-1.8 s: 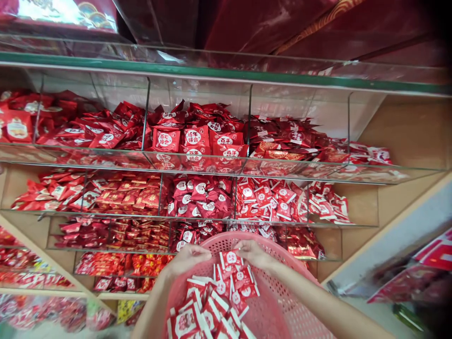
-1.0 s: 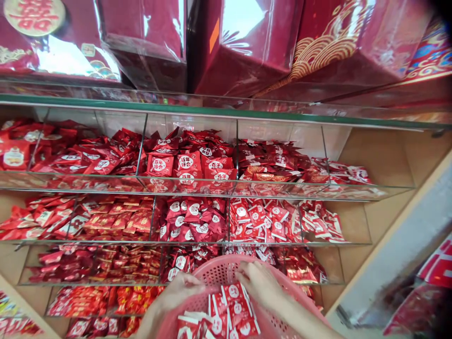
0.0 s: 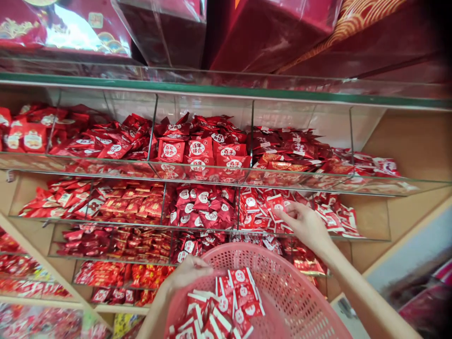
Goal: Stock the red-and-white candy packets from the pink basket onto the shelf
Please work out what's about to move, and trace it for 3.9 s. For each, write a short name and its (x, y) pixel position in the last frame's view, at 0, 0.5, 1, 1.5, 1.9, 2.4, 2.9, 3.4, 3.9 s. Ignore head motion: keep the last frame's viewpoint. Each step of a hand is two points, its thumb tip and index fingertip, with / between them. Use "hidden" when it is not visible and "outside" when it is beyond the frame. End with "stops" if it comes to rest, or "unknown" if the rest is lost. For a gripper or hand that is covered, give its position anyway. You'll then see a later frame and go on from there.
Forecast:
pink plastic basket: (254, 299) (251, 309) (251, 315) (251, 300) (256, 305) (257, 311) (252, 318) (253, 324) (253, 324)
red-and-white candy packet: (239, 277) (233, 276) (224, 284) (252, 245) (276, 212) (274, 219) hidden hidden hidden
red-and-white candy packet: hidden hidden hidden (218, 284) (218, 284) (218, 284) (220, 271) (220, 272) (228, 276)
right hand: (277, 212)/(285, 218) (235, 280)/(243, 275) (228, 280)/(226, 280) (247, 265)/(248, 266) (268, 217)/(275, 232) (285, 223)/(289, 232) (227, 265)/(232, 274) (228, 266)/(233, 274) (233, 272)/(240, 279)

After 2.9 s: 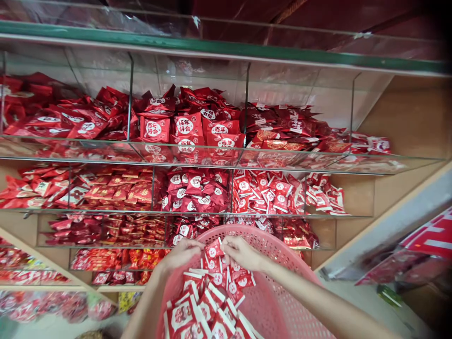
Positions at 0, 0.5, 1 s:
red-and-white candy packet: (213, 251) (214, 253) (221, 256)

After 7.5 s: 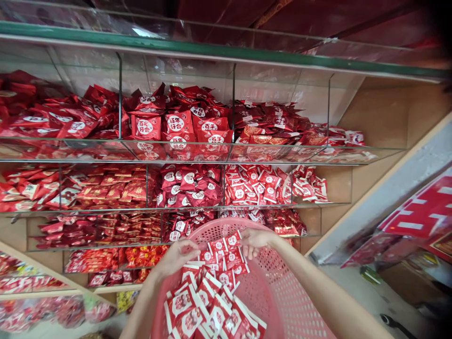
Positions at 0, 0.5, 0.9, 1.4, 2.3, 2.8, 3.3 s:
pink plastic basket: (241, 285) (242, 286) (242, 287) (242, 287) (241, 284) (241, 273) (244, 278)
red-and-white candy packet: (218, 247) (218, 247) (218, 247) (218, 244) (224, 242) (234, 216) (247, 185)
right hand: (236, 242)/(242, 247) (238, 247)/(241, 254) (233, 245)/(237, 249) (226, 242)/(226, 248) (230, 241)/(232, 250) (236, 206)/(241, 213) (246, 184)/(244, 187)

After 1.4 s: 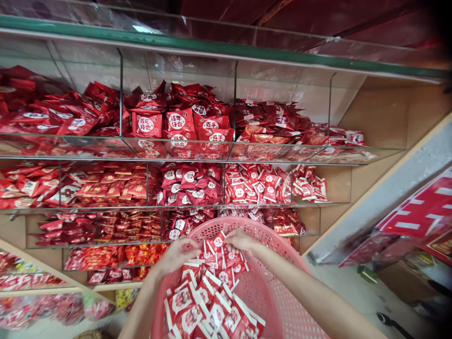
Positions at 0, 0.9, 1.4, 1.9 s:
pink plastic basket: (241, 284) (241, 282) (240, 271) (243, 276)
red-and-white candy packet: (218, 242) (223, 241) (234, 215) (247, 184)
right hand: (225, 241)/(226, 247) (230, 240)/(232, 248) (235, 205)/(241, 212) (246, 183)/(244, 186)

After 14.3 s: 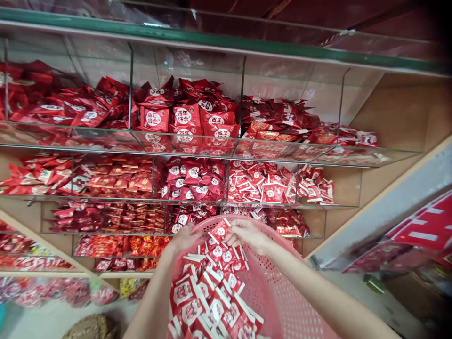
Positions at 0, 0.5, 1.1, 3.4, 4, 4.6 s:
red-and-white candy packet: (221, 232) (209, 229) (205, 234) hidden hidden hidden
red-and-white candy packet: hidden hidden hidden (212, 240) (212, 240) (212, 230)
right hand: (227, 229)/(231, 232) (215, 234)/(220, 236) (210, 239)/(215, 241) (257, 202)/(257, 207) (284, 179)/(285, 182) (216, 236)/(225, 237)

